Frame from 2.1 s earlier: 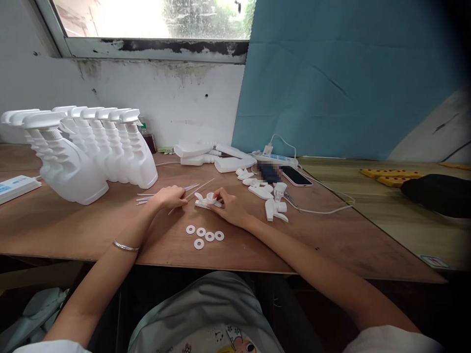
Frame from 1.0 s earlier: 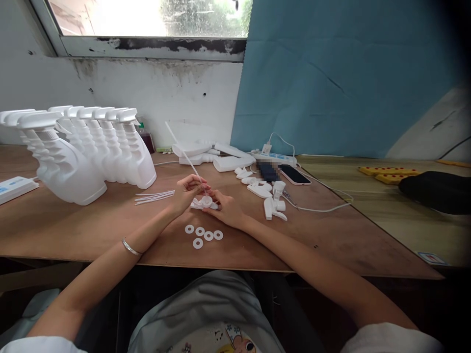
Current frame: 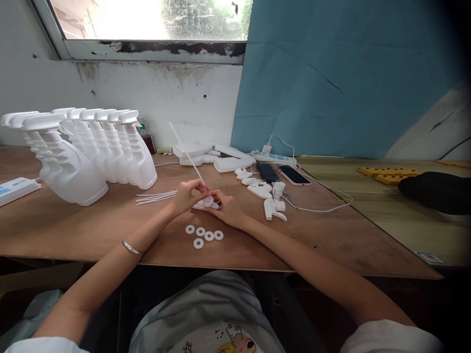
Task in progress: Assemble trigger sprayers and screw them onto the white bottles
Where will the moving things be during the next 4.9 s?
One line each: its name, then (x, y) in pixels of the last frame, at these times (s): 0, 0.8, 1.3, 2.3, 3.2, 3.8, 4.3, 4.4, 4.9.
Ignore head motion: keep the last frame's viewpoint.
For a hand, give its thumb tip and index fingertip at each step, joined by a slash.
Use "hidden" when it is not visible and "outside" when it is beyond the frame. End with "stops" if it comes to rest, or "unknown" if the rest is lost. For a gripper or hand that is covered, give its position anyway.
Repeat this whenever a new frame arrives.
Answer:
white trigger sprayer head: (207, 204) (208, 205) (207, 204) (215, 195) (285, 168) (281, 170) (278, 171) (277, 172) (241, 183)
thin white dip tube: (188, 156) (197, 160) (196, 156) (217, 164) (247, 136) (238, 146) (237, 148) (238, 151) hidden
white plastic spray bottle: (192, 150) (192, 150) (192, 150) (193, 151) (175, 155) (171, 156) (174, 157) (178, 158) (194, 171)
left hand: (211, 193)/(207, 193) (212, 197)/(208, 196) (212, 196)/(210, 194) (184, 147)/(176, 149) (155, 167)/(158, 164) (153, 167)/(153, 163) (156, 166)/(154, 162) (156, 166)/(157, 163) (166, 168)/(169, 166)
right hand: (206, 209)/(207, 197) (204, 208)/(207, 197) (206, 209)/(207, 194) (217, 190)/(223, 186) (291, 161)/(293, 160) (285, 163)/(286, 162) (282, 164)/(282, 162) (281, 163)/(280, 162) (233, 183)/(236, 175)

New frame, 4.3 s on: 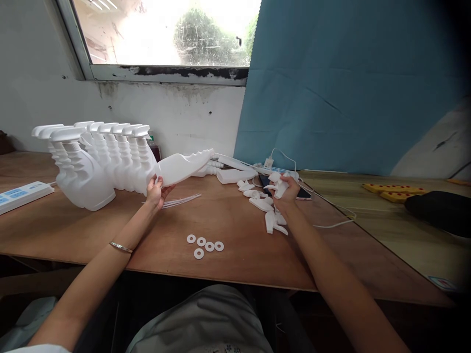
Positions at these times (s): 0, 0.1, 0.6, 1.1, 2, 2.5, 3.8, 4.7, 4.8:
white trigger sprayer head: (279, 184) (278, 186) (242, 195) (242, 196) (238, 203) (242, 202) (247, 197) (248, 199) (247, 201)
white plastic spray bottle: (180, 168) (183, 169) (198, 181) (197, 183) (193, 183) (197, 186) (203, 188) stops
left hand: (162, 175)/(161, 171) (162, 175)/(163, 173) (171, 178)/(174, 176) (172, 180)/(175, 176) (171, 182)/(172, 175) (177, 183)/(172, 181) (176, 180)/(178, 180) (182, 193)/(182, 178) (183, 187)/(183, 179)
right hand: (282, 178)/(282, 177) (281, 177)/(280, 176) (235, 194)/(238, 187) (233, 198)/(237, 191) (230, 196)/(233, 196) (234, 192)/(236, 194) (240, 189)/(242, 192) stops

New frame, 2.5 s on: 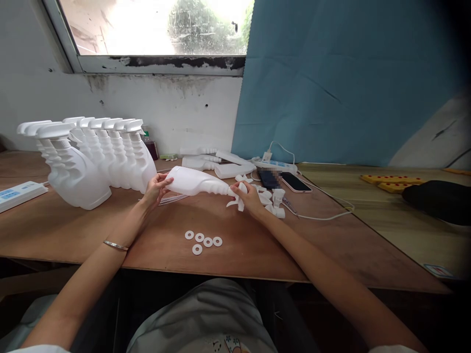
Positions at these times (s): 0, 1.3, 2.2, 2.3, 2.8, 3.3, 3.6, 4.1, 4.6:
white trigger sprayer head: (240, 197) (245, 191) (246, 194) (245, 196) (248, 159) (238, 150) (223, 144) (224, 138) (221, 140)
white plastic spray bottle: (194, 181) (200, 183) (199, 183) (199, 183) (202, 180) (206, 189) (213, 185) (221, 185) (213, 185)
left hand: (173, 179)/(168, 178) (172, 176)/(175, 176) (179, 189)/(179, 174) (180, 183)/(180, 175) (180, 182)/(188, 188) (193, 194)/(193, 204) (192, 190)/(199, 199) (198, 199)/(201, 204) (222, 209)/(211, 185)
right hand: (231, 186)/(234, 188) (237, 184)/(240, 187) (236, 181)/(238, 187) (234, 182)/(236, 188) (247, 183)/(243, 169) (217, 158)/(207, 155) (206, 147)/(208, 154) (213, 148)/(219, 143) (209, 160)/(223, 148)

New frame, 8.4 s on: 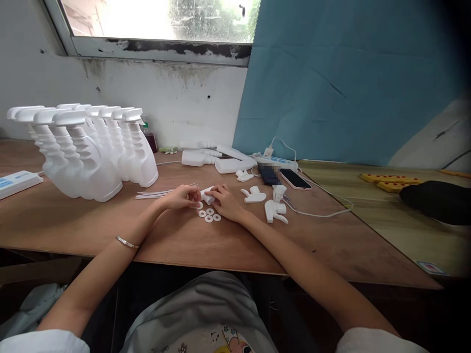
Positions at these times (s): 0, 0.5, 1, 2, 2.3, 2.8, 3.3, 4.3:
white ring washer: (199, 205) (204, 201) (203, 198) (204, 198) (205, 197) (205, 196) (205, 196) hidden
left hand: (202, 206)/(199, 203) (205, 199)/(202, 195) (204, 198)/(200, 193) (208, 203)/(203, 199) (207, 203)/(203, 199) (208, 201)/(202, 200) (207, 201)/(203, 199) (175, 193)/(173, 191)

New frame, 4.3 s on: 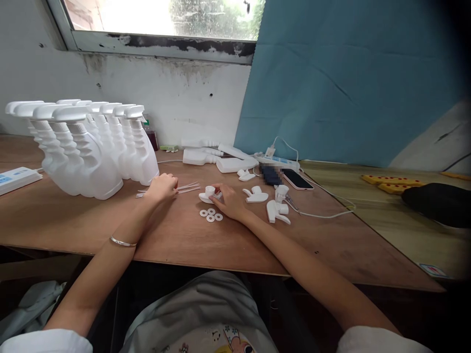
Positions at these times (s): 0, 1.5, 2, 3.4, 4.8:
thin white dip tube: (177, 189) (175, 149) (175, 149) (214, 158) (228, 146)
left hand: (176, 191)/(174, 190) (199, 177)/(199, 175) (199, 176)/(199, 175) (210, 190)/(210, 189) (208, 194)/(206, 190)

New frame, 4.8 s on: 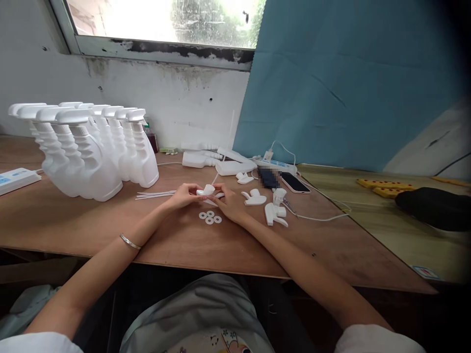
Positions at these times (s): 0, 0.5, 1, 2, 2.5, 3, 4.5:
white trigger sprayer head: (208, 191) (177, 176) (173, 181) (175, 182) (181, 187) (174, 186) (174, 184)
thin white dip tube: (228, 149) (201, 132) (205, 154) (207, 165) hidden hidden hidden
white plastic spray bottle: (233, 168) (235, 167) (217, 146) (288, 124) (232, 164) (223, 173) (223, 172)
left hand: (208, 196)/(206, 192) (174, 167)/(181, 170) (173, 172)/(177, 177) (174, 173)/(176, 179) (186, 175)/(188, 182) (183, 174)/(184, 180) (183, 172)/(182, 174)
right hand: (211, 194)/(212, 187) (224, 173)/(218, 171) (225, 155)/(222, 147) (313, 128)/(321, 119) (254, 169)/(262, 163) (245, 180)/(252, 171) (244, 182)/(248, 173)

